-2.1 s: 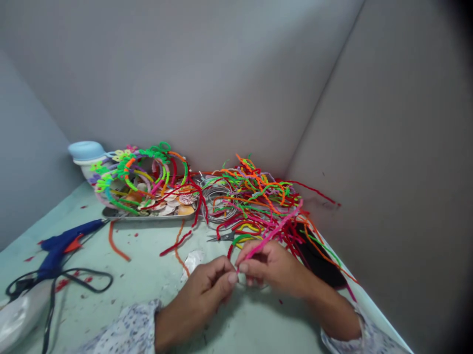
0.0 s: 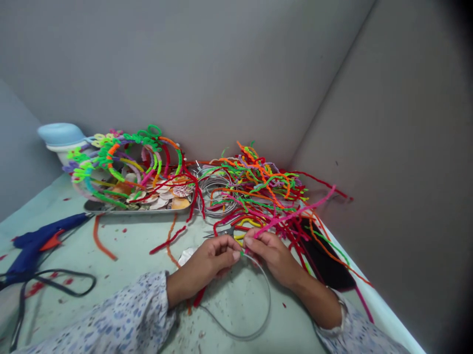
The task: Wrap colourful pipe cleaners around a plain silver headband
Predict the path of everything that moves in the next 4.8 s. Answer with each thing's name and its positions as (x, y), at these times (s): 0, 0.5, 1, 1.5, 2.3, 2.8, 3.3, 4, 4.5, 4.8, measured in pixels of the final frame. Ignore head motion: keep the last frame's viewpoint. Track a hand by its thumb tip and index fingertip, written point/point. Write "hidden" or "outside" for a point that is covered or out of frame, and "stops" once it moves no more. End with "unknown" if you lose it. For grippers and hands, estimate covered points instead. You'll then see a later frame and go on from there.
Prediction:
pink pipe cleaner: (294, 214) (293, 217) (290, 213) (271, 201) (268, 199) (280, 198) (326, 221) (303, 287) (293, 294) (284, 303)
silver headband partly wrapped in red and green: (261, 268) (260, 270) (260, 270) (259, 271) (259, 273) (261, 274) (261, 273) (253, 307) (250, 307) (250, 309)
left hand: (242, 253)/(242, 255) (242, 252)/(242, 259) (242, 251)/(241, 261) (241, 252)/(238, 261) (242, 256)/(238, 263) (242, 253)/(239, 262) (235, 246)/(233, 258) (229, 241)/(230, 250) stops
right hand: (246, 239)/(247, 249) (245, 238)/(246, 249) (246, 238)/(241, 238) (244, 237)/(241, 245) (243, 241)/(237, 243) (242, 242)/(236, 243) (241, 246)/(233, 246) (240, 257)/(226, 252) (240, 261)/(226, 258) (240, 264)/(227, 260)

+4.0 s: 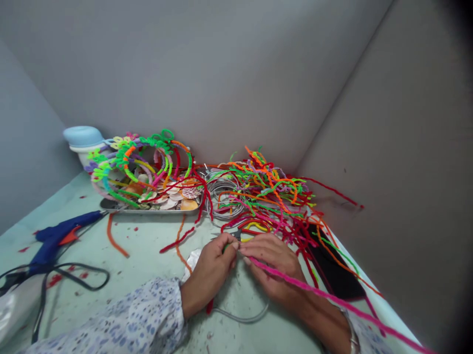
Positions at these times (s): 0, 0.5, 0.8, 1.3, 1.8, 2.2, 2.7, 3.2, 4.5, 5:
pink pipe cleaner: (314, 291) (304, 298) (295, 307) (272, 314) (265, 313) (266, 309) (259, 314) (266, 317) (264, 311) (270, 306)
silver headband partly wrapped in red and green: (265, 309) (262, 309) (261, 311) (259, 314) (257, 312) (266, 265) (268, 266) (269, 267) (262, 269) (260, 278)
left hand: (239, 243)/(239, 252) (236, 241)/(238, 253) (237, 241)/(236, 253) (237, 241)/(235, 252) (237, 238)/(233, 250) (241, 241)/(236, 253) (244, 244)/(241, 257) (244, 242)/(237, 260) (247, 250)/(242, 264) (250, 259)/(243, 273)
right hand: (250, 259)/(237, 254) (250, 263)/(236, 259) (250, 267)/(236, 262) (248, 267)/(237, 262) (252, 264)/(237, 257) (252, 240)/(242, 243) (244, 259)/(245, 253) (242, 260)/(246, 254) (250, 255)/(245, 256) (252, 262)/(246, 263)

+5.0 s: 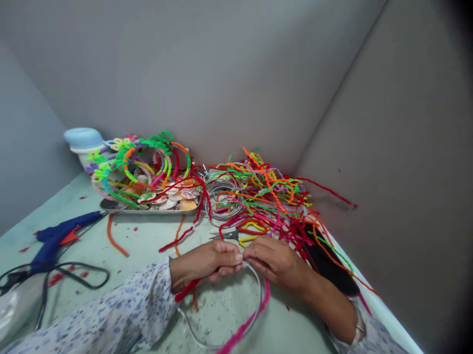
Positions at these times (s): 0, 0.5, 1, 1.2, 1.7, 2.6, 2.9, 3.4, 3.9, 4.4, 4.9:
pink pipe cleaner: (265, 300) (259, 279) (265, 270) (270, 261) (292, 216) (281, 228) (282, 229) (281, 228) (284, 232) (286, 232) (286, 238)
silver headband partly wrapped in red and green: (256, 274) (258, 254) (260, 259) (260, 260) (261, 270) (266, 264) (265, 265) (265, 267) stops
left hand: (246, 255)/(240, 269) (235, 231)/(233, 242) (241, 238)/(238, 249) (241, 239)/(238, 250) (246, 248)/(244, 259) (241, 241)/(242, 243) (240, 242)/(242, 243) (239, 243)/(241, 244) (239, 245)/(243, 249) (239, 250)/(243, 249) (239, 250)/(242, 249)
right hand: (249, 259)/(243, 260) (262, 227)/(248, 224) (268, 225)/(261, 217) (279, 216)/(268, 206) (274, 214)/(266, 211) (249, 239)/(242, 234) (249, 240)/(242, 235) (249, 243)/(241, 237) (249, 243)/(241, 242) (249, 244)/(242, 242) (248, 245)/(245, 248)

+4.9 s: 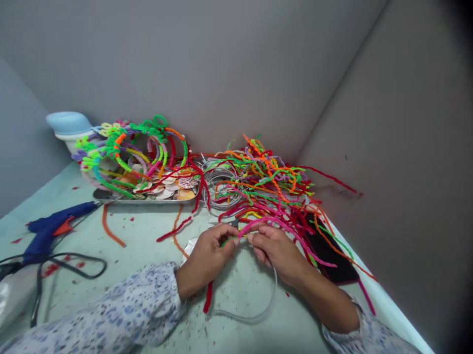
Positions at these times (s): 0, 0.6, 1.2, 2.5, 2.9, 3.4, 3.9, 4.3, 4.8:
pink pipe cleaner: (288, 227) (287, 226) (286, 235) (281, 243) (280, 244) (280, 245) (280, 245) (282, 244) (274, 227)
silver headband partly wrapped in red and green: (270, 259) (274, 261) (274, 261) (276, 264) (276, 265) (277, 264) (277, 265) stops
left hand: (239, 240)/(242, 239) (241, 243)/(243, 241) (241, 243)/(243, 245) (246, 237)/(239, 250) (245, 240)/(240, 251) (245, 240)/(240, 249) (243, 242)/(240, 252) stops

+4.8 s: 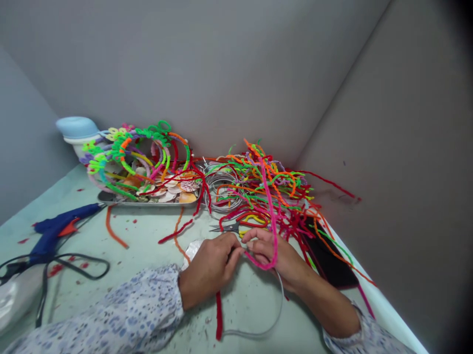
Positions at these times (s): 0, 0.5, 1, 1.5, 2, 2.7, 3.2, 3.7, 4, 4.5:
pink pipe cleaner: (274, 231) (300, 250) (287, 238) (282, 240) (274, 242) (262, 251) (253, 267) (247, 285) (247, 287) (247, 291)
silver headband partly wrapped in red and green: (276, 272) (277, 265) (262, 245) (265, 243) (264, 245) (265, 253) (261, 258) (257, 264) (256, 265) (253, 273)
left hand: (240, 250)/(240, 257) (240, 241)/(244, 243) (237, 236)/(240, 242) (237, 237)/(241, 244) (237, 239)/(238, 249) (243, 245)/(238, 254) (245, 249)/(241, 258) (244, 255)/(239, 263) (246, 258)/(238, 265) (244, 266)/(235, 272)
right hand: (248, 245)/(245, 242) (250, 238)/(248, 238) (251, 229)/(244, 232) (243, 236)/(241, 238) (240, 242)/(240, 243) (244, 250)/(242, 251) (246, 255)/(242, 255) (246, 260)/(242, 262) (246, 261)/(241, 263) (249, 266)/(238, 270)

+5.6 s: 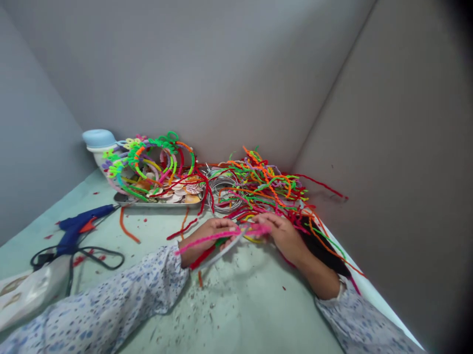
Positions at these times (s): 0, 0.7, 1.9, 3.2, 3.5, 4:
pink pipe cleaner: (245, 231) (280, 241) (274, 240) (274, 237) (280, 235) (276, 222)
silver headband partly wrapped in red and green: (241, 234) (269, 232) (265, 235) (262, 233) (264, 240) (257, 240)
right hand: (258, 223)/(252, 223) (247, 227)/(245, 226) (246, 229)/(246, 233) (250, 229)/(250, 210) (264, 215)/(254, 210) (259, 218)/(249, 224)

